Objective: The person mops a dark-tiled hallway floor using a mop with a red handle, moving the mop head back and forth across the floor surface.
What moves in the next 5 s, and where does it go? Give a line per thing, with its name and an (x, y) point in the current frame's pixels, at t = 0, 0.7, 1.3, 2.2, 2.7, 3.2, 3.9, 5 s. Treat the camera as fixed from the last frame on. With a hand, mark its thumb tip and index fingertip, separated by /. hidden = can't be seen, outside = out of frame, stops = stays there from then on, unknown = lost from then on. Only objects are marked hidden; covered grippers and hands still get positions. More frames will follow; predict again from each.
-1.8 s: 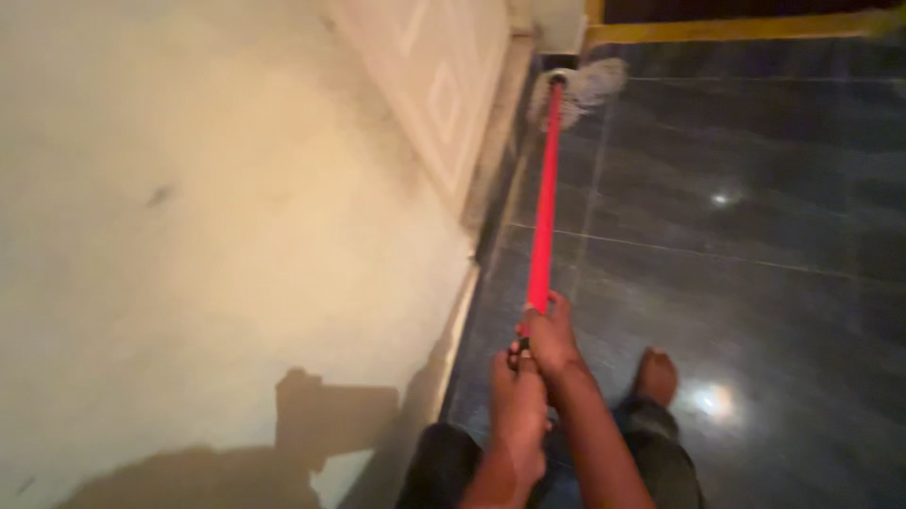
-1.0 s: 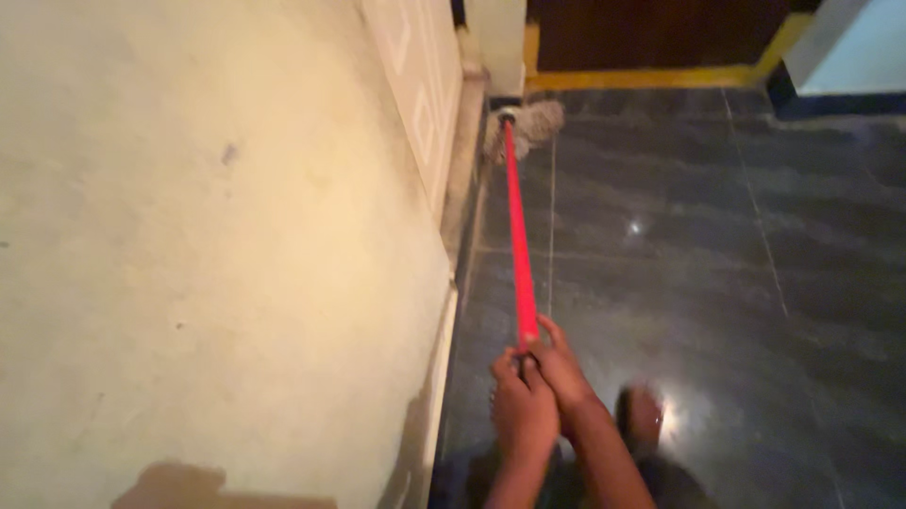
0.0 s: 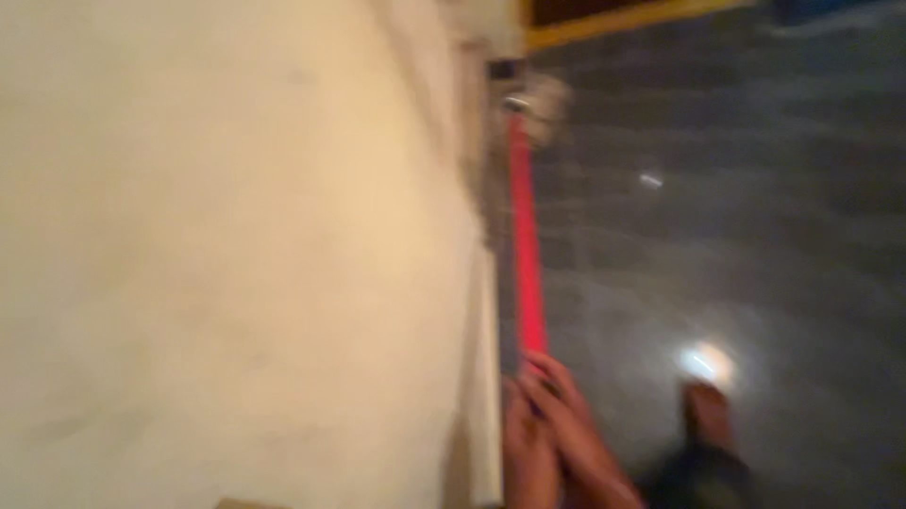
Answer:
red-handled string mop: (525, 226) (546, 337) (560, 500) outside outside outside outside (548, 343)
left hand: (510, 390)/(513, 368) (567, 472)/(575, 446) outside outside outside outside outside outside
right hand: (541, 387)/(537, 364) (564, 446)/(547, 431) outside outside outside outside outside (576, 470)/(578, 386)

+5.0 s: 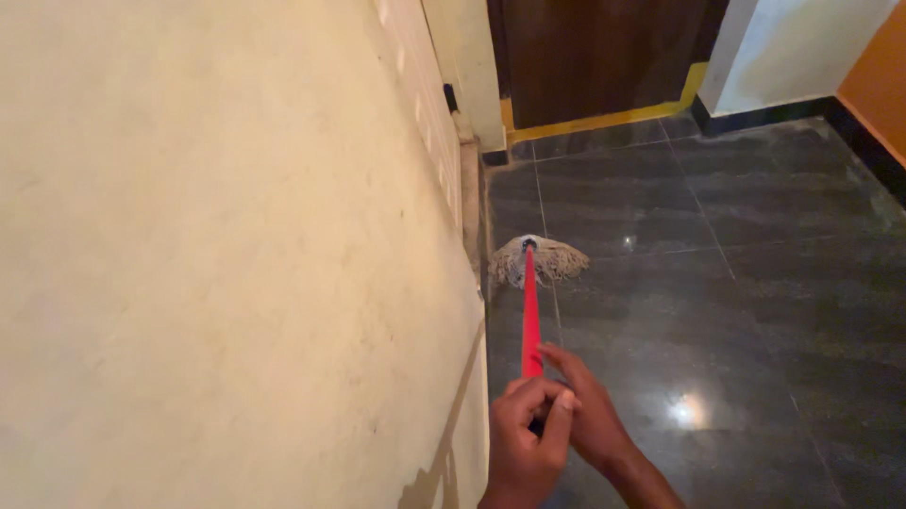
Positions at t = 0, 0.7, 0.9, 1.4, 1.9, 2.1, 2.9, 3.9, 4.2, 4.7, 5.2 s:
red-handled string mop: (531, 311) (574, 196) (563, 167) (529, 108) (515, 101) (502, 100) (534, 108) (576, 134) (595, 172) (561, 234) (545, 290)
left hand: (566, 400)/(567, 407) (618, 282)/(606, 287) (618, 242)/(606, 245) (586, 146)/(577, 154) (569, 124)/(564, 133) (559, 134)/(553, 141) (578, 133)/(575, 141) (616, 134)/(618, 132) (676, 179)/(672, 179) (633, 289)/(627, 288) (616, 388)/(608, 381)
right hand: (542, 395)/(544, 351) (553, 283)/(559, 262) (545, 251)/(552, 233) (523, 172)/(529, 157) (515, 158)/(520, 153) (505, 164)/(508, 148) (520, 165)/(528, 152) (559, 172)/(551, 175) (577, 198)/(572, 205) (551, 289)/(548, 277) (540, 342)/(535, 324)

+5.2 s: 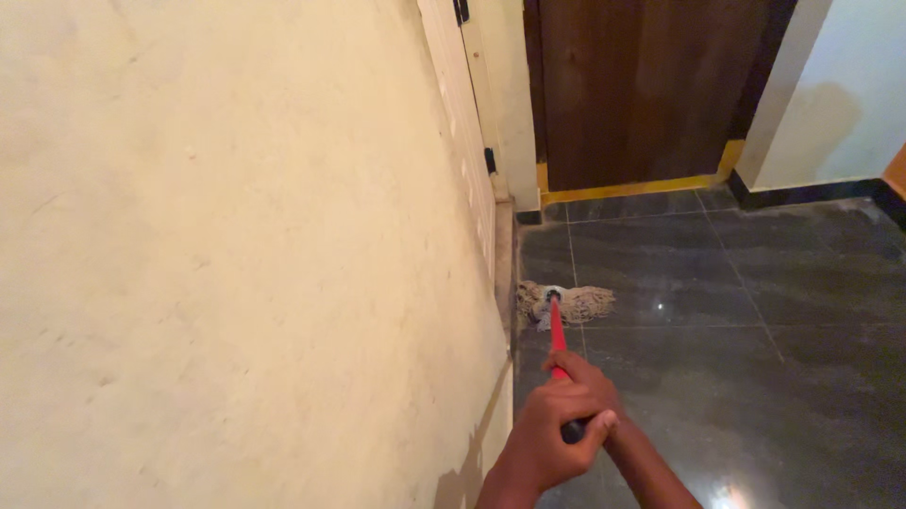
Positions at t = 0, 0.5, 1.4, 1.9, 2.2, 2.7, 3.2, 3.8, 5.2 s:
red-handled string mop: (558, 331) (551, 370) (523, 460) outside outside outside outside outside outside
left hand: (613, 417)/(606, 411) (610, 480)/(601, 475) outside outside outside outside outside outside outside
right hand: (554, 382)/(550, 365) (551, 422)/(548, 401) (492, 504)/(495, 476) outside outside outside outside outside outside

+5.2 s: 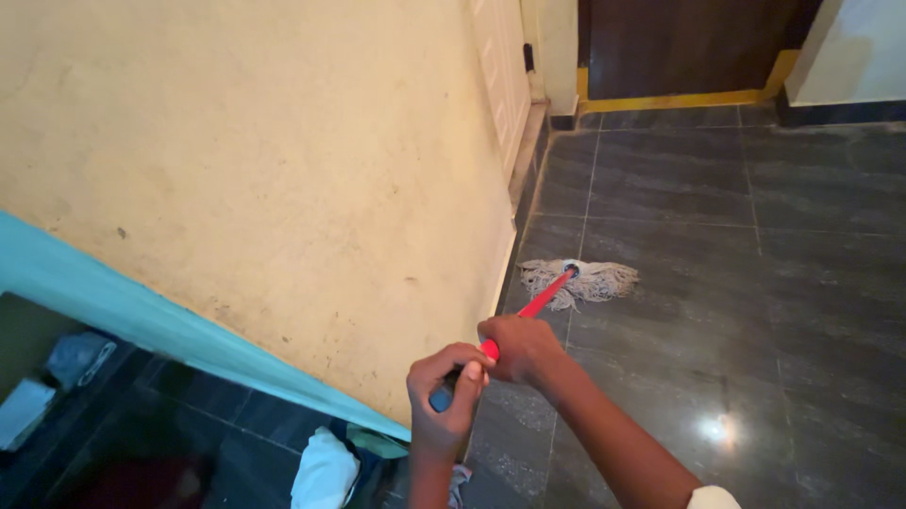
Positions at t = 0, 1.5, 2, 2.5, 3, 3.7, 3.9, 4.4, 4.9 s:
red-handled string mop: (544, 298) (623, 196) (604, 151) (633, 154) (674, 160) (729, 153) (767, 153) (826, 166) (898, 164)
left hand: (474, 363)/(485, 367) (597, 213)/(598, 224) (534, 145)/(543, 162) (542, 150)/(553, 168) (594, 154)/(601, 169) (665, 138)/(674, 149) (708, 128)/(715, 138) (772, 169)/(772, 179) (849, 176)/(849, 182)
right hand: (480, 367)/(493, 348) (575, 267)/(581, 254) (534, 214)/(543, 205) (554, 211)/(559, 205) (591, 218)/(600, 208) (643, 201)/(650, 198) (671, 192)/(673, 189) (719, 217)/(723, 214) (779, 225)/(783, 216)

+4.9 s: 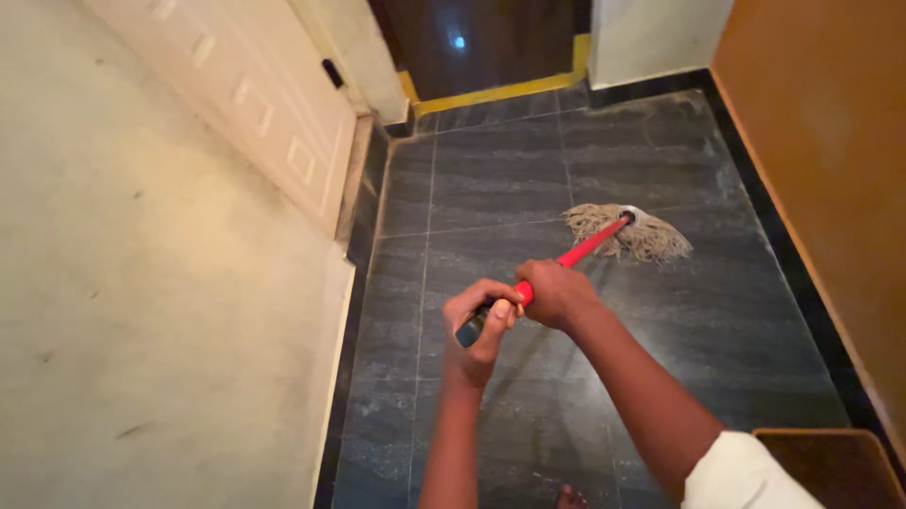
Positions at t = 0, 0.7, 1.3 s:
red-handled string mop: (586, 247) (665, 202) (712, 186)
left hand: (507, 300)/(516, 300) (597, 220)/(602, 225) (671, 235)/(672, 235)
right hand: (513, 304)/(521, 289) (584, 244)/(592, 236) (642, 253)/(653, 239)

